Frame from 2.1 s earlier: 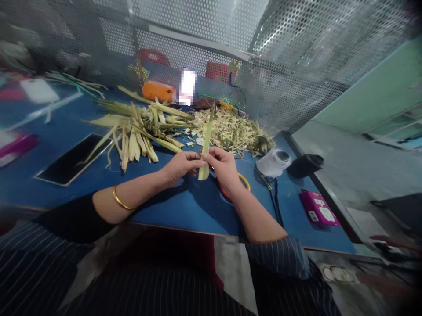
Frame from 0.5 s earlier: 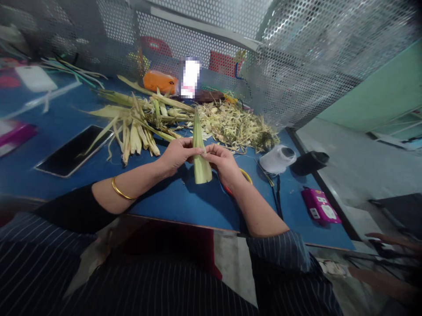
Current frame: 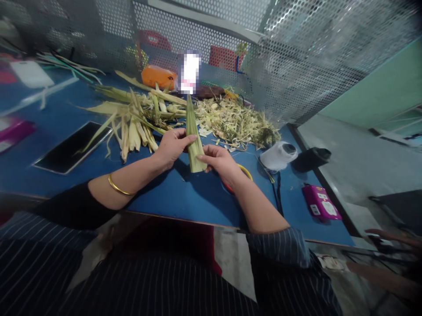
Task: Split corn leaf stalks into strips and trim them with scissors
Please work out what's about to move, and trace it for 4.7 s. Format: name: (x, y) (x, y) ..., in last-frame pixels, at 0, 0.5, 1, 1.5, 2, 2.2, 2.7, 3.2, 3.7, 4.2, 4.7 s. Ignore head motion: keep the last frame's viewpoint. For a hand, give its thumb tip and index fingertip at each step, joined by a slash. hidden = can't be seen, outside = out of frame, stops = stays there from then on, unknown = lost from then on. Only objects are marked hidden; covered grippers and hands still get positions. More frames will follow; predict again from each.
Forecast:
pale green corn leaf: (193, 140) (199, 129) (201, 125) (202, 122) (209, 119) (213, 134) (209, 140) (205, 140) (208, 148) (199, 148) (198, 160)
narrow corn leaf strip: hidden hidden hidden hidden hidden hidden hidden (224, 159) (255, 146) (213, 167) (212, 178)
left hand: (200, 136)/(197, 139) (205, 143)/(202, 144) (205, 148)/(202, 148) (207, 149)/(201, 149) (204, 148)/(197, 148) (208, 156)/(201, 156) (209, 154)/(200, 155) (208, 148)/(198, 152) (208, 157)/(198, 160) (207, 139)/(202, 143) (210, 149)/(203, 152)
right hand: (196, 154)/(200, 155) (201, 149)/(205, 153) (201, 147)/(207, 154) (202, 149)/(209, 154) (214, 141)/(214, 148) (210, 140)/(209, 145) (205, 148)/(207, 154) (213, 142)/(217, 150) (247, 121)/(250, 136) (205, 159)/(209, 163) (203, 152)/(210, 154)

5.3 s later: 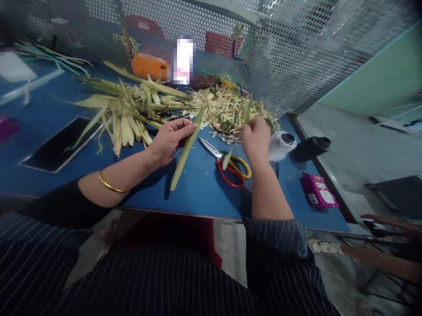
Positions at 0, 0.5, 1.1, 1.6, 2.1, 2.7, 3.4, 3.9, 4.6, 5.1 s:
pale green corn leaf: (189, 146) (198, 152) (201, 139) (204, 139) (200, 133) (199, 122) (201, 120) (201, 122) (207, 139) (207, 138)
narrow corn leaf strip: (239, 138) (221, 156) (219, 153) (221, 150) (220, 151) (218, 156) (213, 160) (214, 157) (218, 152) (218, 151)
left hand: (198, 126)/(192, 132) (204, 137)/(198, 137) (208, 146)/(205, 143) (208, 157)/(206, 150) (206, 150)/(197, 153) (203, 143)/(199, 145) (205, 142)/(203, 146) (205, 143)/(205, 145) (204, 152)/(200, 143) (201, 153)/(199, 145)
right hand: (243, 127)/(243, 127) (199, 143)/(206, 146) (202, 139)/(210, 143) (202, 138)/(210, 142) (201, 138)/(208, 143) (198, 150)/(204, 149) (196, 150)/(200, 149) (197, 147)/(206, 146) (199, 144)/(207, 146) (197, 143)/(205, 146)

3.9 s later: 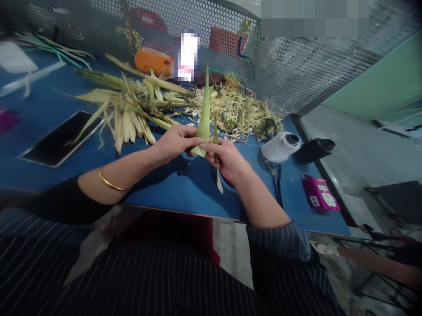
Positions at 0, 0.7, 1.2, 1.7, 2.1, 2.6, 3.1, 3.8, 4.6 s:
pale green corn leaf: (205, 119) (210, 138) (211, 136) (210, 133) (201, 121) (198, 122) (198, 125) (199, 126) (202, 139)
narrow corn leaf strip: (217, 156) (221, 151) (221, 150) (225, 148) (222, 151) (224, 150) (222, 152) (221, 154) (217, 150)
left hand: (209, 141)/(208, 143) (207, 150)/(203, 141) (204, 151)/(202, 143) (207, 150)/(203, 144) (206, 146)/(201, 145) (205, 153)/(204, 146) (205, 155)/(205, 147) unknown
right hand: (200, 145)/(209, 145) (203, 142)/(211, 145) (201, 141)/(208, 144) (205, 138)/(216, 142) (198, 146)/(208, 148) (202, 144)/(208, 148) (200, 151)/(208, 148) (200, 152)/(207, 148) (210, 141)/(201, 138)

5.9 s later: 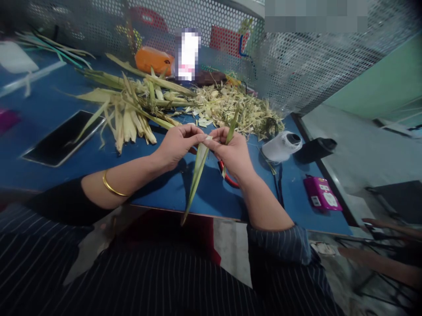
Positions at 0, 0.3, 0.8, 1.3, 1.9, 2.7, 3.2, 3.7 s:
narrow corn leaf strip: (228, 140) (230, 141) (230, 141) (221, 143) (226, 140) (217, 143) (227, 138) (223, 138)
right hand: (202, 138)/(211, 140) (206, 136)/(212, 140) (207, 137)/(213, 141) (204, 141)/(211, 145) (206, 137)/(211, 141) (203, 141)/(208, 145) (211, 134)/(216, 139) (208, 136)/(214, 142)

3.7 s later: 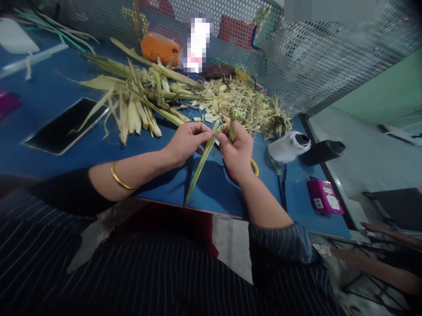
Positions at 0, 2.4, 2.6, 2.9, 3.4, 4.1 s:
pale green corn leaf: (202, 162) (194, 128) (197, 132) (199, 147) (196, 156) (198, 160)
left hand: (213, 135)/(211, 138) (183, 117)/(184, 118) (185, 114)/(185, 115) (200, 114)/(197, 117) (216, 129)/(213, 136) (222, 140)/(216, 144)

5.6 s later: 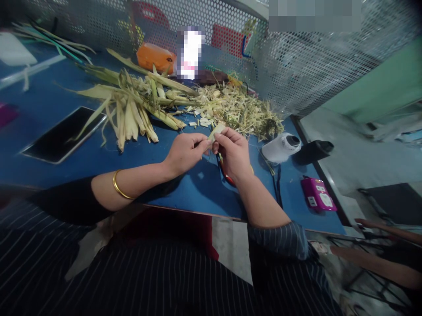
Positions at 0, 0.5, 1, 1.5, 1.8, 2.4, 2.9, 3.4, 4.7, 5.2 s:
pale green corn leaf: (212, 138) (207, 171) (215, 172) (199, 170) (196, 172) (196, 174) (191, 172) (193, 172) (194, 174) (194, 177)
left hand: (211, 141)/(209, 153) (215, 137)/(203, 139) (210, 134)/(207, 137) (210, 135)/(208, 140) (209, 135)/(208, 141) (207, 137)/(206, 142) (208, 134)/(207, 140) (206, 134)/(204, 141) (202, 132)/(201, 137) (200, 130)/(199, 136)
right hand: (215, 133)/(218, 141) (205, 137)/(212, 145) (209, 135)/(211, 142) (209, 136)/(212, 139) (208, 137)/(211, 139) (208, 139)/(211, 142) (205, 137)/(211, 139) (205, 140)/(210, 142) (201, 146)/(204, 148) (200, 148)/(202, 151)

